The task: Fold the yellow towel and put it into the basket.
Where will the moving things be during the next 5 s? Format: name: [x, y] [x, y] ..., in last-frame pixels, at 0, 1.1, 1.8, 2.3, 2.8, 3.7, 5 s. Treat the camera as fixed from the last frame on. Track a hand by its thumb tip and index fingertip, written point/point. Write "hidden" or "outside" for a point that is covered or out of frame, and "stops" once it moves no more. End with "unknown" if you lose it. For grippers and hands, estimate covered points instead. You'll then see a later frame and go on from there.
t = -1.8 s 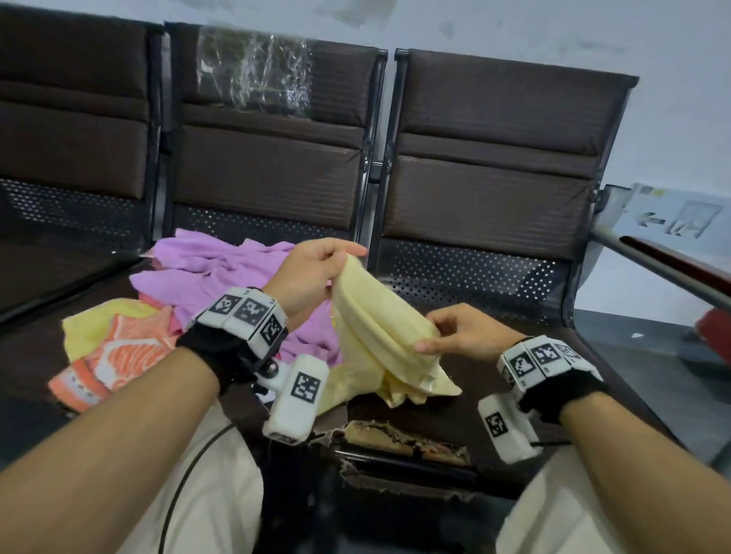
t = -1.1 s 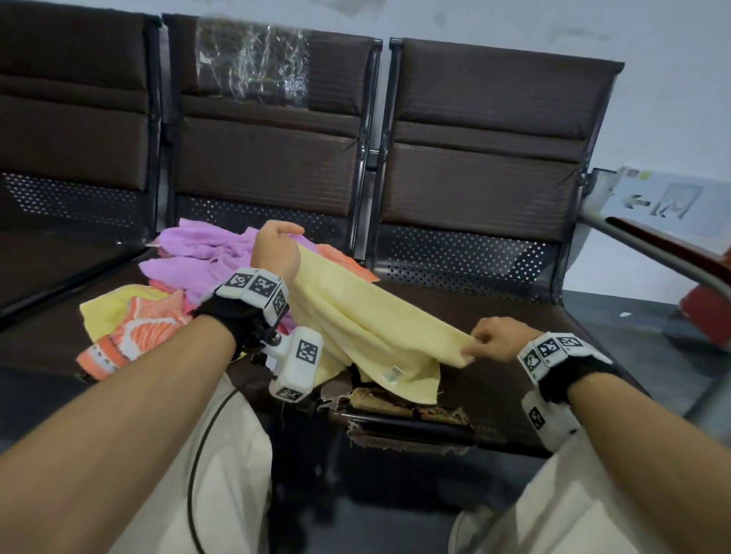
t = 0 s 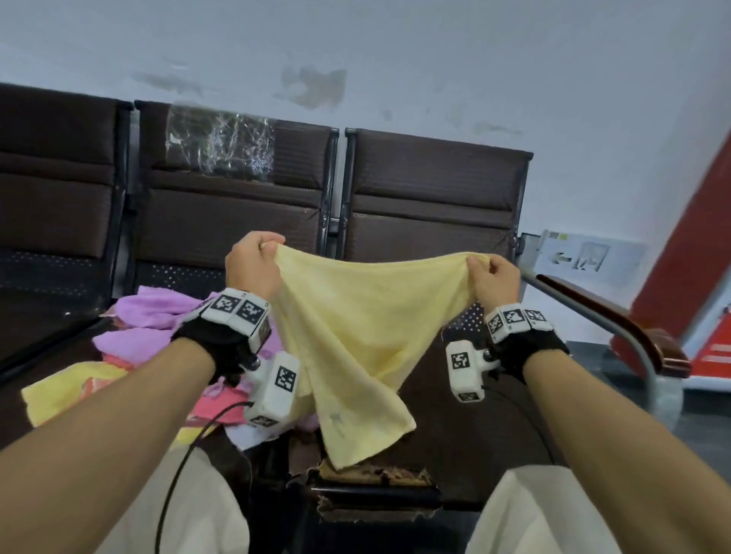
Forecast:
pale yellow towel: [360, 331] [360, 365] [369, 377] [369, 380] [360, 378] [380, 354] [408, 421]
left hand: [264, 243]/[280, 239] [323, 298]/[328, 297] [361, 328]/[368, 327] [365, 335]/[373, 330] [340, 324]/[351, 327] [338, 311]/[346, 316] [371, 393]/[381, 387]
right hand: [470, 258]/[469, 269] [398, 328]/[388, 319] [369, 335]/[378, 332] [357, 340]/[378, 330] [391, 370]/[398, 366] [427, 307]/[422, 309] [460, 438]/[465, 420]

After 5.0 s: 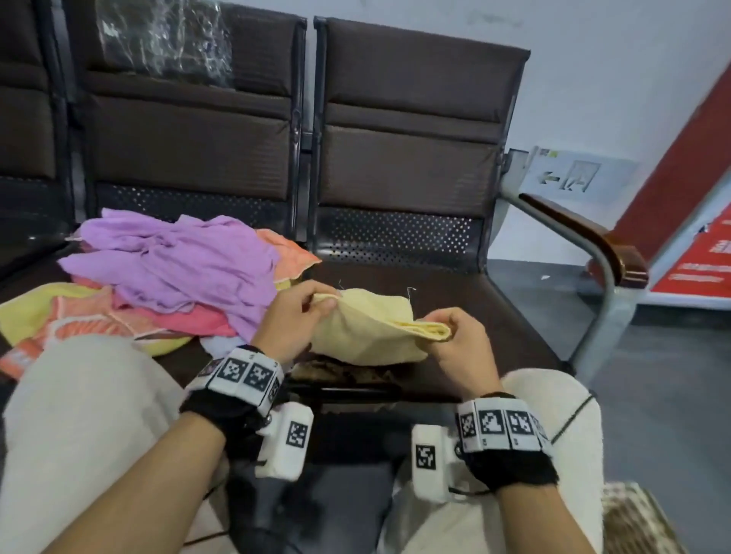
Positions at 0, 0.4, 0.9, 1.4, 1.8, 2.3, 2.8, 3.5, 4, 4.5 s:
pale yellow towel: [368, 328] [377, 331] [371, 304] [371, 307] [375, 319] [356, 311] [352, 317] [412, 296] outside outside
left hand: [332, 303]/[342, 297] [336, 303]/[340, 300] [340, 278]/[340, 279] [359, 331]/[359, 320] [335, 336]/[332, 331] [319, 310]/[317, 308] [325, 315]/[327, 304] [408, 317]/[412, 293] [623, 392]/[617, 377] outside
right hand: [417, 342]/[422, 325] [424, 324]/[425, 328] [406, 293]/[410, 291] [403, 347]/[387, 334] [407, 355]/[399, 336] [396, 314]/[400, 309] [385, 317]/[410, 326] [448, 249]/[480, 209] outside outside

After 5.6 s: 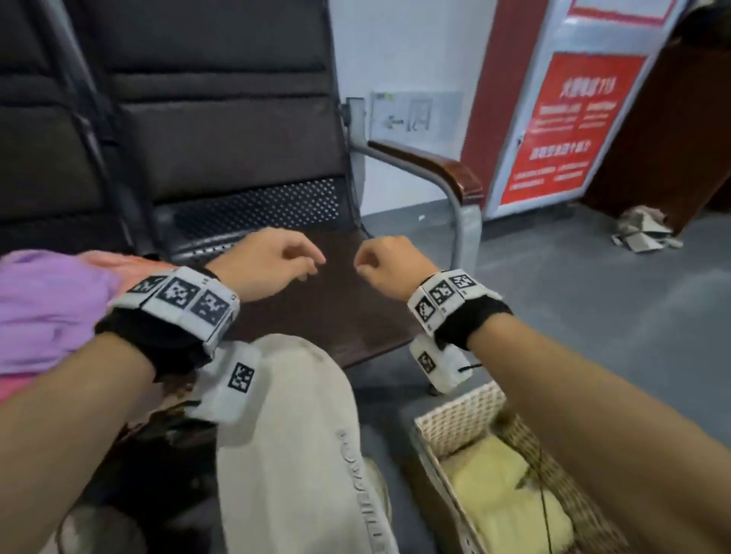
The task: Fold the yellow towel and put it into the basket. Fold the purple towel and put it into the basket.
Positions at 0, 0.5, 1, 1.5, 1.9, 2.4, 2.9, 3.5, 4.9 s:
purple towel: [46, 303] [46, 303] outside [131, 280] [202, 264] [206, 298] [182, 290] [199, 281] [215, 296]
left hand: [311, 261]/[324, 264] [54, 321]/[75, 312] [27, 349]/[38, 343] [74, 341]/[66, 332] [156, 300]/[137, 279] [151, 258]/[157, 269] [150, 239]/[148, 241] [97, 217]/[86, 241] [151, 222]/[143, 248]
right hand: [361, 267]/[353, 270] [127, 320]/[130, 316] [72, 361]/[82, 351] [139, 206]/[140, 210] [196, 189]/[197, 195] [186, 232]/[201, 229] [173, 228]/[171, 229] [244, 197]/[221, 196] [217, 228]/[215, 213]

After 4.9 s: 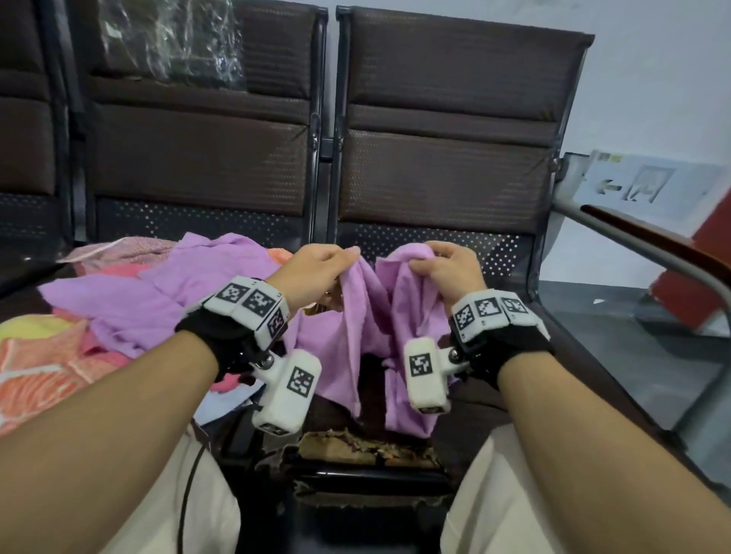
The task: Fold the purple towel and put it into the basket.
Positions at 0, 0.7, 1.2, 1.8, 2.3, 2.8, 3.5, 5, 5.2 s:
purple towel: [371, 331] [378, 357] [395, 354] [376, 330] [359, 323] [371, 329] [339, 321] [366, 324] [371, 301]
left hand: [359, 249]/[345, 275] [369, 351]/[351, 370] [384, 361]/[371, 366] [350, 232]/[352, 236] [350, 254]/[359, 259] [365, 253]/[375, 264] [243, 242]/[265, 242] [266, 223]/[284, 218] [258, 169]/[278, 166]
right hand: [409, 268]/[410, 252] [401, 363]/[406, 349] [407, 326]/[406, 316] [397, 265]/[401, 266] [362, 264]/[369, 275] [367, 257]/[368, 269] [416, 341]/[436, 330] [450, 266]/[449, 272] [477, 195]/[477, 200]

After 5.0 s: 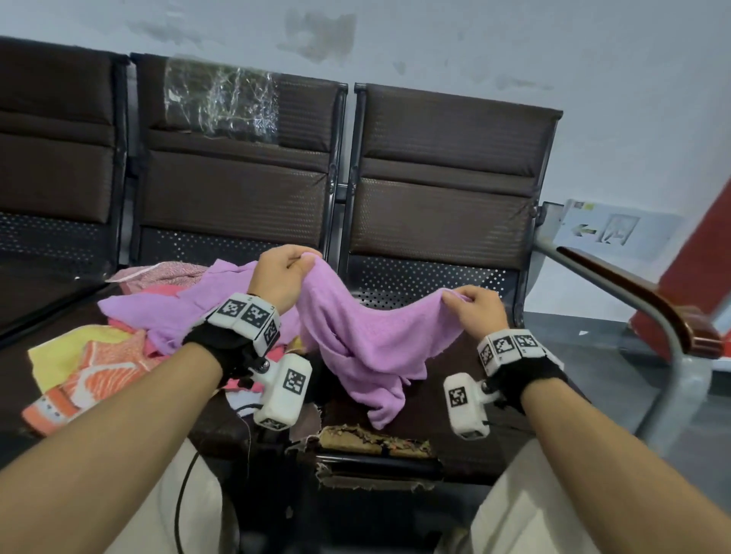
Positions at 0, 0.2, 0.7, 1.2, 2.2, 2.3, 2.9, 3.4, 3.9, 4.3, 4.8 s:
purple towel: [377, 337] [383, 318] [371, 346] [371, 353] [377, 377] [377, 377] [362, 368] [363, 378] [369, 369] [381, 333] [401, 335]
left hand: [305, 257]/[318, 254] [305, 220]/[319, 218] [272, 225]/[281, 228] [331, 254]/[337, 251] [373, 277]/[382, 291] [379, 289]/[382, 292] [334, 282]/[346, 281] [348, 302]/[345, 296] [353, 287]/[342, 296] [343, 213]/[346, 216] [327, 221]/[328, 225]
right hand: [443, 293]/[443, 299] [462, 241]/[463, 245] [492, 250]/[490, 252] [438, 270]/[432, 267] [375, 296]/[382, 298] [373, 295]/[383, 298] [394, 324]/[399, 311] [414, 343]/[418, 339] [430, 306]/[426, 308] [447, 224]/[455, 215] [433, 205]/[452, 224]

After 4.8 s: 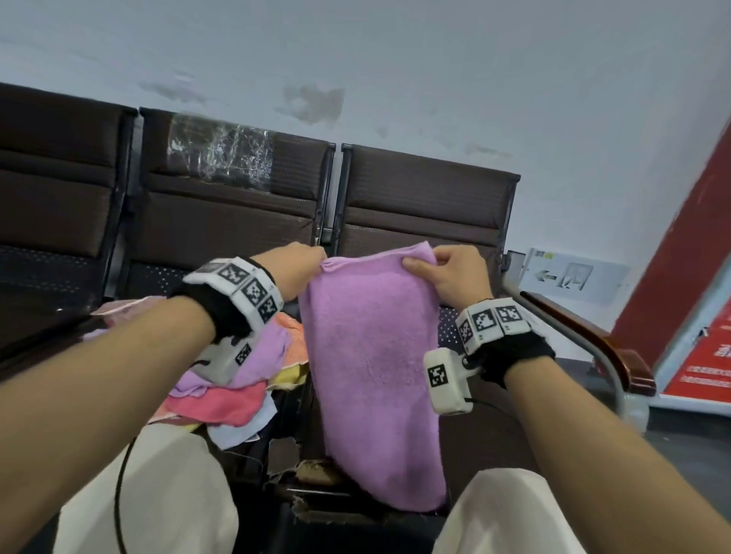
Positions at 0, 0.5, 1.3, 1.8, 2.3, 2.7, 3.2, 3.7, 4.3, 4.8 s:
purple towel: [375, 371] [377, 300] [365, 447] [362, 438] [364, 417] [368, 427] [359, 423] [357, 433] [379, 416] [623, 418]
left hand: [313, 269]/[313, 272] [345, 239]/[349, 239] [330, 398]/[332, 393] [322, 391]/[320, 372] [366, 444]/[359, 436] [338, 423]/[337, 427] [330, 400]/[329, 397] [328, 413]/[335, 416] [390, 430]/[384, 412] [554, 403]/[549, 393]
right hand: [403, 259]/[420, 274] [440, 272]/[432, 268] [410, 414]/[410, 429] [396, 398]/[400, 393] [391, 443]/[384, 437] [402, 457]/[390, 433] [392, 407]/[396, 401] [388, 409]/[403, 425] [404, 383]/[413, 367] [725, 405]/[715, 389]

